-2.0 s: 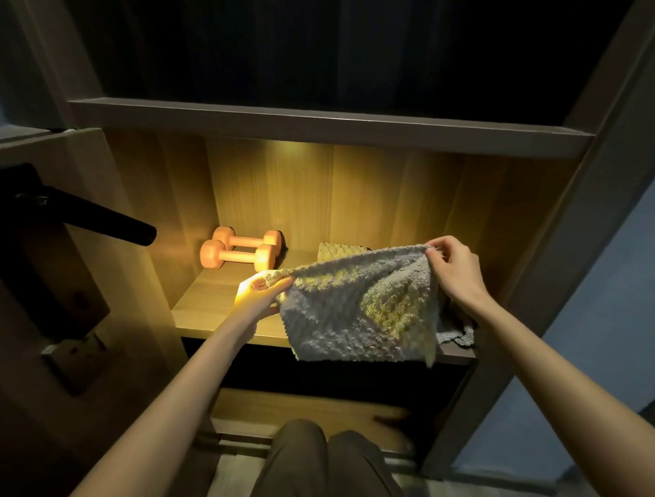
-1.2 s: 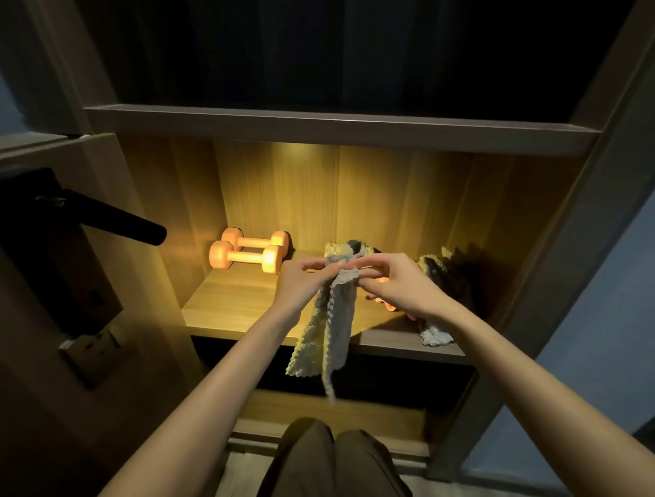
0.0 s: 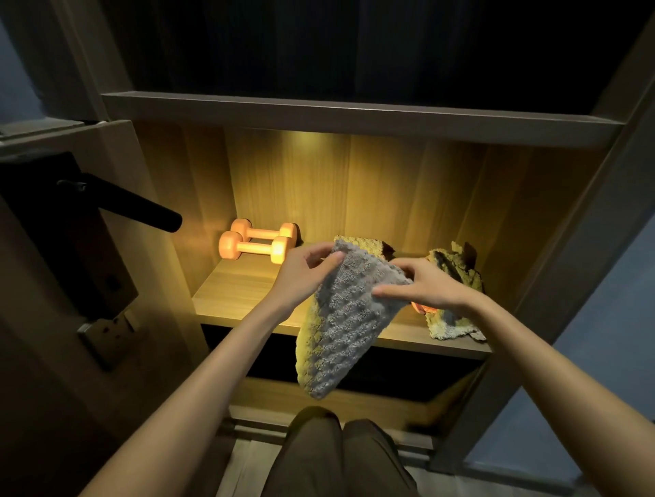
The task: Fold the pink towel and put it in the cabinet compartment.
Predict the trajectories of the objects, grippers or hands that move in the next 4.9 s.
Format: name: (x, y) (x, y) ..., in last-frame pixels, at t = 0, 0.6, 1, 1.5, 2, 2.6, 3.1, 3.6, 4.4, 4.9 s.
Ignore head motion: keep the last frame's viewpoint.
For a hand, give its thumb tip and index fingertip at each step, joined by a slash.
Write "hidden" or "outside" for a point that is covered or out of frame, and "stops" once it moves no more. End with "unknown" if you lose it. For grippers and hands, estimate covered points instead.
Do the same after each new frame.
gray textured towel: (346, 313) (335, 328) (341, 301) (330, 304) (324, 303) (323, 300) (323, 301) (321, 305) stops
left hand: (342, 252)/(347, 246) (305, 251)/(314, 259) (311, 251)/(308, 259) (298, 252)/(301, 257) (292, 283)/(293, 269) (302, 336)/(299, 320) (304, 327)/(302, 338) (300, 329)/(295, 340) (314, 332)/(308, 343) (314, 334)/(293, 324)
right hand: (374, 292)/(373, 282) (382, 265)/(392, 274) (367, 262)/(373, 273) (340, 265)/(346, 259) (334, 287)/(329, 273) (346, 345)/(337, 321) (361, 338)/(345, 317) (349, 357)/(353, 327) (366, 339)/(358, 336) (358, 365)/(342, 331)

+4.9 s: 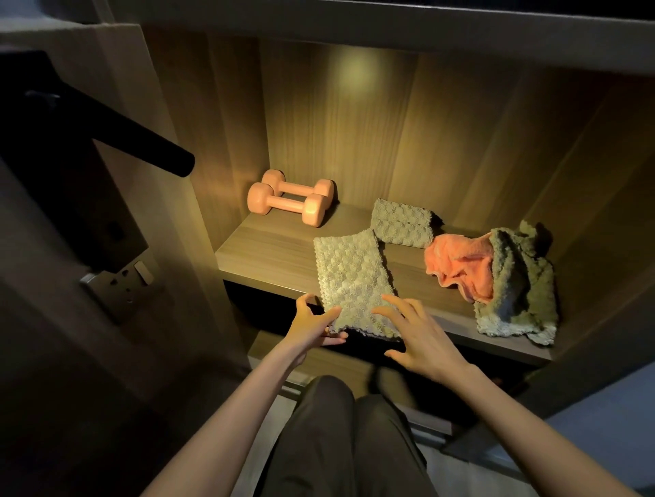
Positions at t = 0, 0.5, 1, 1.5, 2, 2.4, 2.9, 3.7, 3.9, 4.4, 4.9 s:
gray textured towel: (353, 284) (350, 281) (366, 274) (356, 267) (339, 262) (338, 262) (337, 262) (341, 266) (345, 272) (355, 278) (352, 275)
left hand: (342, 310)/(319, 295) (331, 328)/(344, 301) (369, 310)/(379, 296) (351, 300)/(354, 271) (321, 298)/(328, 284) (320, 277)/(304, 302) (316, 277)/(303, 284) (321, 299)/(326, 280) (318, 297)/(325, 285) (332, 278)/(319, 293) (334, 287)/(340, 278)
right hand: (388, 351)/(374, 311) (386, 316)/(379, 300) (432, 295)/(417, 287) (409, 302)/(403, 295) (370, 285)/(375, 284) (371, 276)/(378, 287) (370, 276)/(377, 272) (363, 316)/(355, 288) (375, 306)/(367, 294) (380, 284)/(389, 294) (379, 290)/(369, 277)

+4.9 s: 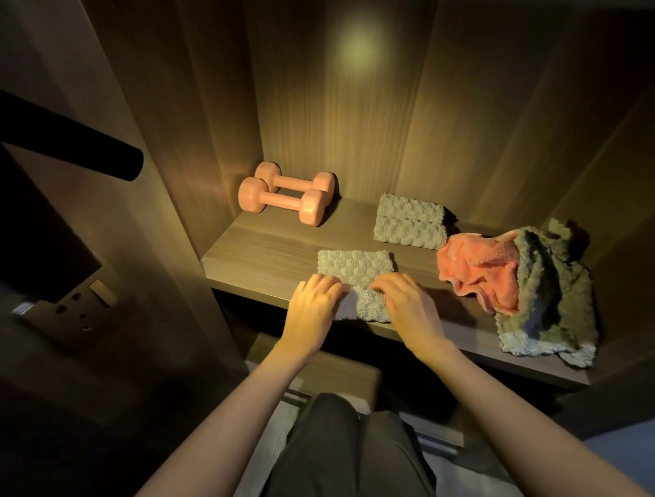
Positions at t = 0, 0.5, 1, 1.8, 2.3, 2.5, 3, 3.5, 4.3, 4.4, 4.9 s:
gray textured towel: (356, 284) (361, 291) (365, 289) (364, 299) (376, 297) (378, 295) (376, 288) (404, 253) (421, 245) (424, 246) (413, 245)
left hand: (335, 299)/(342, 288) (328, 312)/(341, 293) (340, 283)/(324, 289) (341, 312)/(349, 286) (353, 284)/(336, 280) (350, 282)/(346, 270) (357, 292)/(360, 271) (372, 268)/(388, 235) (414, 241)/(411, 216) (419, 240)/(413, 217) (408, 241)/(408, 217)
right hand: (387, 301)/(375, 286) (385, 326)/(372, 294) (391, 288)/(403, 277) (389, 322)/(379, 291) (405, 291)/(412, 284) (408, 290)/(399, 268) (399, 301)/(385, 276) (431, 267)/(415, 245) (452, 257)/(458, 233) (452, 247)/(459, 228) (432, 245)/(438, 229)

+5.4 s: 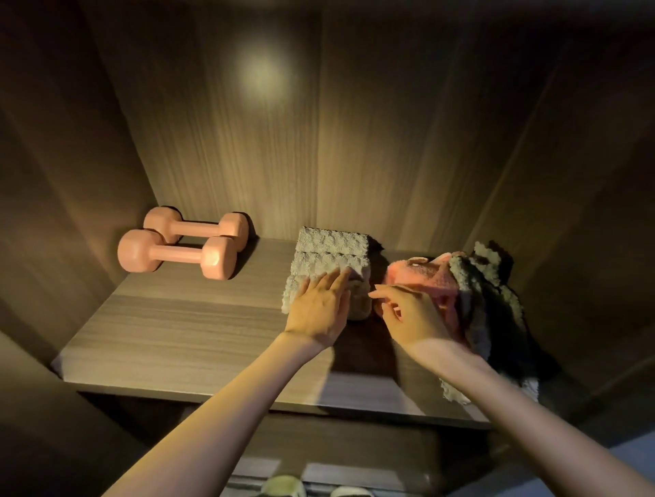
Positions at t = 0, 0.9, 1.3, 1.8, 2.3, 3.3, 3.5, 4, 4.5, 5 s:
gray textured towel: (327, 297) (326, 318) stops
gray textured towel: (493, 318) (495, 326) (483, 412) outside outside outside outside outside outside (405, 476)
left hand: (347, 288)/(348, 261) (430, 320)/(433, 271) (431, 312)/(443, 305) (363, 456)/(398, 459) (160, 361)/(186, 387) (251, 369)/(262, 355) (299, 388)/(308, 382) (321, 403)/(313, 388) (321, 393)/(317, 361) (292, 414)/(294, 402)
right hand: (384, 299)/(370, 288) (526, 304)/(515, 275) (512, 349)/(505, 325) outside/(361, 493) outside (354, 345)/(363, 335) (324, 375)/(338, 361) (330, 421)/(322, 395) (397, 385)/(380, 353) (494, 358)/(472, 351)

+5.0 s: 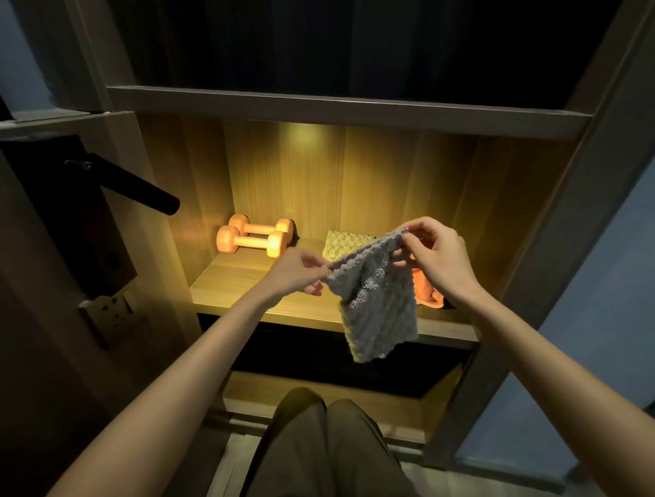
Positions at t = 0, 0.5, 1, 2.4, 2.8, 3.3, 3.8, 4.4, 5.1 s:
gray textured towel: (377, 295) (365, 294) (332, 301) (325, 297) (318, 296) (313, 294) (313, 293) (286, 288) (286, 286)
left hand: (332, 270)/(332, 271) (327, 233)/(336, 248) (302, 242)/(293, 242) (356, 324)/(356, 321) (329, 313)/(323, 318) (332, 319)/(341, 306) (324, 332)/(330, 315) (265, 317)/(269, 304) (263, 302)/(256, 302)
right hand: (404, 235)/(397, 234) (408, 221)/(403, 221) (377, 235)/(374, 236) (388, 293)/(383, 293) (359, 287)/(358, 287) (362, 293)/(357, 292) (354, 319)/(344, 298) (317, 308)/(314, 302) (311, 289)/(321, 287)

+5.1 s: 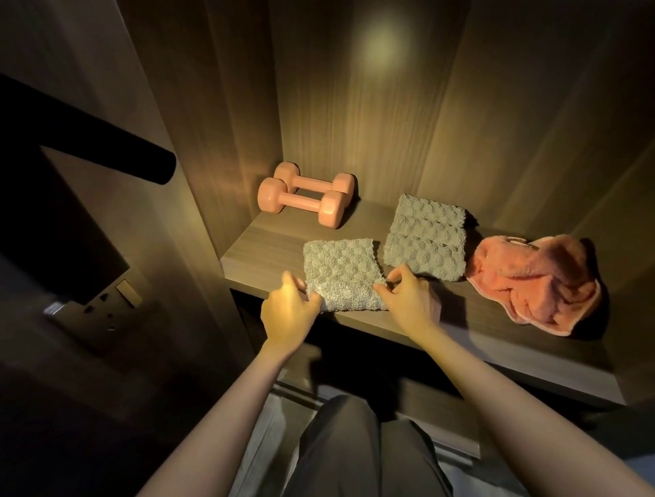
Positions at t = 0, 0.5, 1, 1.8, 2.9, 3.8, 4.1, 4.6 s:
gray textured towel: (344, 275) (344, 276) (347, 285) (344, 281) (348, 290) (412, 293) (423, 284) (421, 275)
left hand: (312, 294)/(303, 291) (326, 324)/(329, 291) (321, 303)/(312, 299) (326, 317)/(335, 286) (324, 274)/(318, 270) (389, 293)/(402, 276) (394, 283)/(412, 264) (401, 274)/(403, 260)
right hand: (377, 283)/(389, 281) (369, 315)/(355, 287) (372, 301)/(367, 286) (369, 311)/(352, 282) (375, 284)/(367, 276) (439, 313)/(427, 290) (456, 310)/(442, 286) (456, 302)/(442, 263)

